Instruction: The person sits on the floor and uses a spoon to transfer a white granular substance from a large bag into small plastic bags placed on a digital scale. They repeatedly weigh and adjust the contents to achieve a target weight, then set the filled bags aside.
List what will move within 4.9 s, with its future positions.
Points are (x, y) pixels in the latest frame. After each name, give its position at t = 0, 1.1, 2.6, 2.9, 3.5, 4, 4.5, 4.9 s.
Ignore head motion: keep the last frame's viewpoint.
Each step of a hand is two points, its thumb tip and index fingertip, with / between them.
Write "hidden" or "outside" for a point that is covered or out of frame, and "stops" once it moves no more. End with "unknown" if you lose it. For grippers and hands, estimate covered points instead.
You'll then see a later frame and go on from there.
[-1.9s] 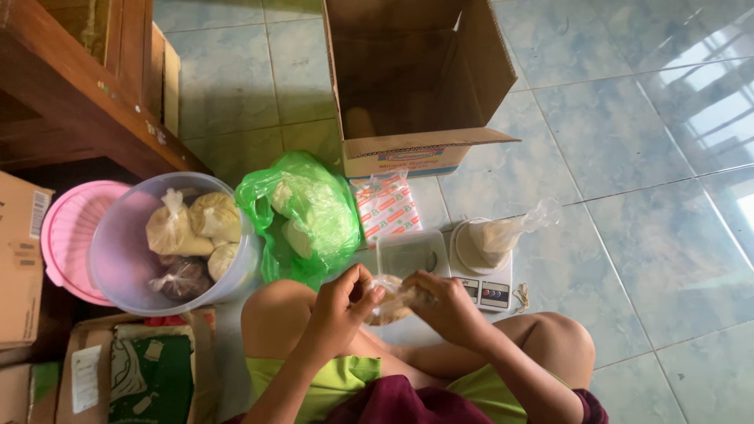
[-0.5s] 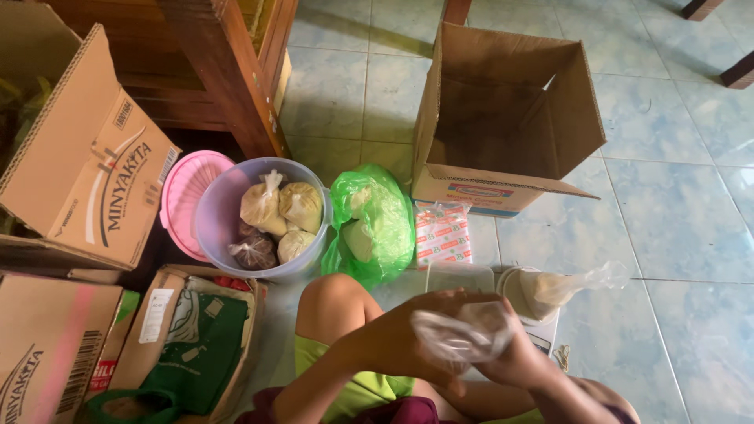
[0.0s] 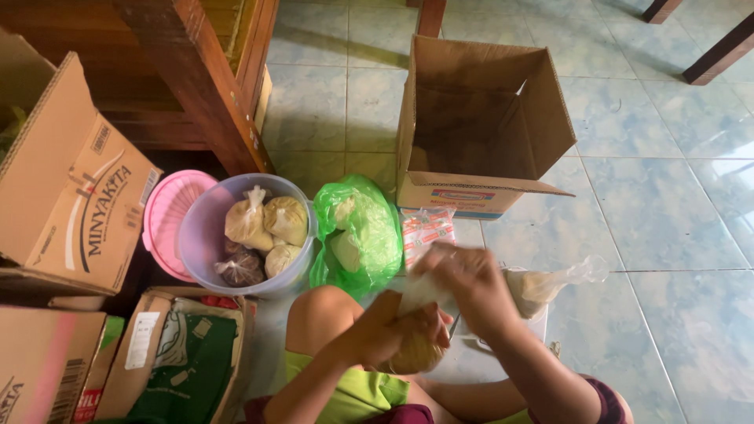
small plastic bag of tan granules: (417, 339) (440, 310) (351, 314) (340, 304) (341, 336) (332, 338) (339, 333) (342, 324)
left hand: (434, 317)/(436, 330) (441, 324)/(454, 316) (347, 308)/(338, 307) (344, 317)/(329, 310) (329, 327)/(320, 318) (317, 326)/(316, 312) (320, 323)/(322, 311) (336, 312)/(333, 298)
right hand: (438, 263)/(427, 272) (505, 337)/(491, 337) (359, 322)/(358, 315) (355, 310)/(353, 302) (334, 317)/(327, 303) (327, 330)/(334, 318) (338, 314)/(335, 310) (350, 301)/(344, 298)

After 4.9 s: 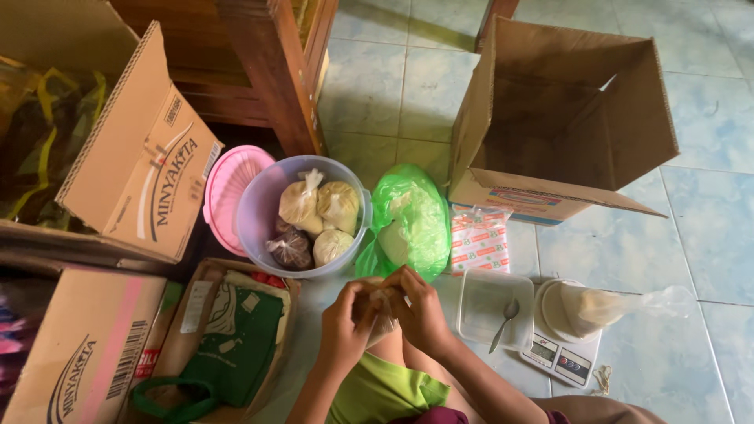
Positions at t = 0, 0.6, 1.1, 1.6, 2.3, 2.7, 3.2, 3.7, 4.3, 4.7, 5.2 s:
small plastic bag of tan granules: (381, 313) (370, 319) (272, 232) (278, 249) (295, 251) stops
small plastic bag of tan granules: (596, 307) (596, 307) (596, 307) (596, 307) (624, 307) (705, 356) outside (725, 415) outside outside outside
left hand: (376, 301)/(374, 286) (361, 301)/(364, 289) (250, 211)/(245, 209) (265, 236)/(251, 238) (494, 300)/(495, 277) (628, 343)/(623, 298) (622, 315)/(600, 323) (650, 375)/(610, 357) outside outside (646, 297)/(629, 298)
right hand: (391, 292)/(386, 288) (386, 305)/(376, 291) (469, 311)/(465, 295) (552, 340)/(546, 334) (606, 312)/(616, 300) (624, 320)/(623, 301) (676, 336)/(740, 301) (660, 362)/(660, 359) outside (675, 293)/(667, 274) (639, 317)/(636, 327)

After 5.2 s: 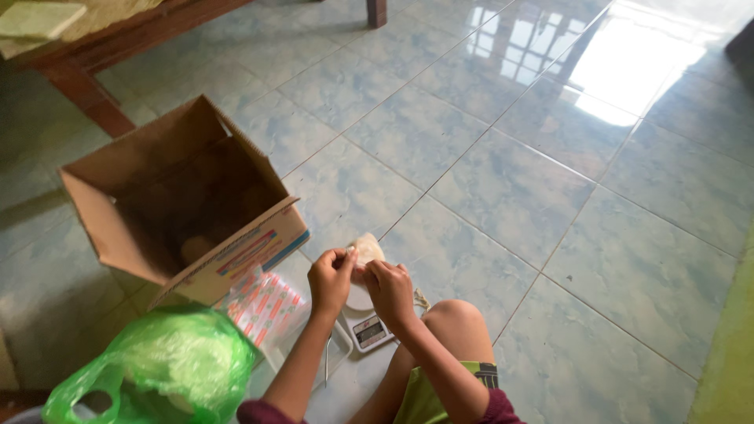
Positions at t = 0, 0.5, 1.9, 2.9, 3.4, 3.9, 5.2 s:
small plastic bag of tan granules: (365, 253) (382, 302) (395, 308) (371, 329) (377, 341) outside outside
left hand: (354, 251)/(351, 258) (373, 283)/(370, 281) (387, 289)/(387, 275) (370, 282)/(373, 276) (381, 298)/(385, 289) outside outside
right hand: (361, 268)/(368, 275) (385, 283)/(394, 285) (400, 280)/(394, 268) (387, 285)/(381, 278) (390, 283)/(387, 287) (348, 346)/(341, 340) (384, 345)/(378, 344)

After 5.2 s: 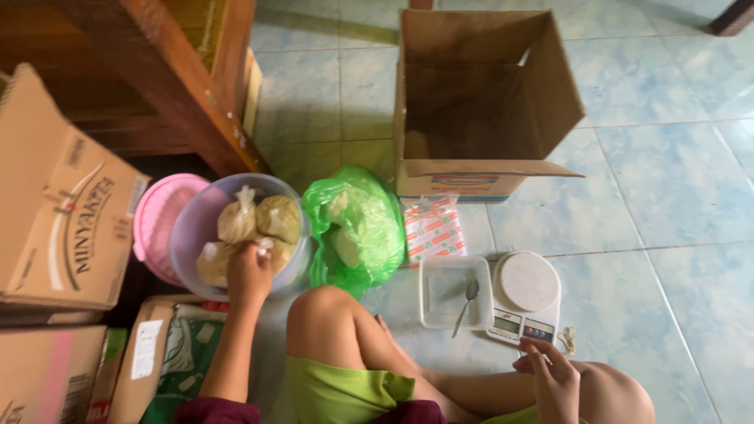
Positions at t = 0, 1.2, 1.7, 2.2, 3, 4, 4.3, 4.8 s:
white digital kitchen scale: (524, 299) (524, 299) (524, 299) (524, 299) (518, 289) (645, 274) (660, 276) (549, 283)
metal spoon: (465, 305) (465, 305) (465, 305) (465, 305) (465, 305) (453, 287) (463, 288) (456, 288)
left hand: (267, 251)/(262, 241) (259, 380)/(247, 369) (348, 346)/(342, 335) (403, 345)/(400, 337) (414, 305)/(411, 284) (412, 313)/(405, 291) (421, 307)/(405, 284) (407, 302)/(401, 288)
right hand: (530, 346)/(522, 340) (608, 331)/(611, 332) (609, 340)/(609, 334) (631, 388)/(640, 385) (527, 277)/(551, 268) (638, 263)/(661, 256) (650, 281)/(672, 266) (569, 266)/(577, 260)

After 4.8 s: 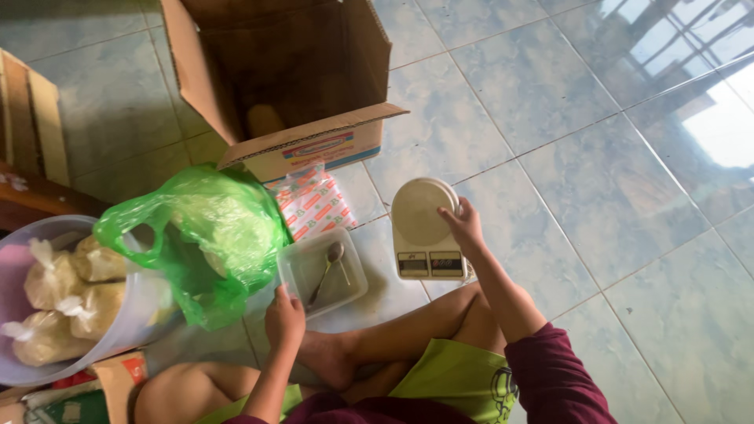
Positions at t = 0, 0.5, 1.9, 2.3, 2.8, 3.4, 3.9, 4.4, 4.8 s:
white digital kitchen scale: (428, 230) (492, 216) (327, 300) stops
clear square plastic container: (323, 272) (328, 274) (284, 256) (286, 244) (286, 246) (288, 247) (291, 242) (286, 241) (274, 245)
metal spoon: (326, 270) (330, 275) (296, 254) (298, 240) (298, 236) (301, 237) (303, 236) (297, 238) (283, 243)
bunch of rubber bands: (462, 270) (462, 270) (462, 270) (465, 288) (482, 278) stops
left hand: (294, 296)/(286, 283) (290, 290)/(283, 274) (247, 284)/(243, 274) (253, 269)/(250, 257) (253, 266)/(250, 252) (256, 265)/(254, 253) (261, 262)/(258, 252) (256, 266)/(253, 257) (240, 278)/(239, 266)
right hand: (439, 208)/(448, 198) (530, 190)/(548, 188) (373, 282)/(372, 272) (463, 258)/(462, 252) (400, 270)/(394, 242) (408, 197)/(426, 175) (410, 218)/(407, 192) (447, 229)/(457, 233) (331, 272)/(357, 254)

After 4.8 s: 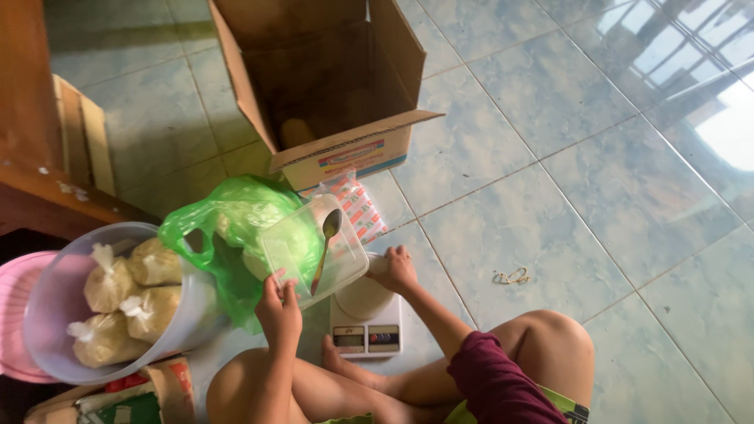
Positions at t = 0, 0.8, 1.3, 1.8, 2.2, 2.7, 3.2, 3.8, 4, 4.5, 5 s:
white digital kitchen scale: (365, 306) (441, 268) (445, 263) stops
clear square plastic container: (315, 250) (366, 282) (381, 278) stops
metal spoon: (325, 246) (364, 283) (365, 281) (365, 281) (374, 278) (414, 286) (419, 282) (418, 276) (423, 276) (418, 287) hidden
large plastic bag of white granules: (262, 257) (262, 257) (262, 257) (268, 262) (264, 257) (226, 263) (313, 267) (387, 269) (388, 269) (385, 274) (385, 267)
left hand: (288, 282)/(285, 270) (334, 297)/(327, 282) (252, 262)/(241, 251) (270, 261)/(259, 256) (271, 257)/(263, 259) (207, 262)/(206, 264) (286, 253)/(280, 260) (373, 257)/(373, 264) (377, 268)/(377, 281) (369, 276)/(359, 275) (380, 274)/(373, 278)
right hand: (365, 275)/(388, 256) (445, 232)/(461, 222) (513, 254)/(520, 246) (377, 284)/(372, 274) (369, 288)/(361, 282) (406, 284)/(400, 278) (414, 283)/(420, 287) (411, 282)/(419, 288) (411, 282)/(415, 289) (404, 283)/(406, 281) (391, 287)/(394, 285)

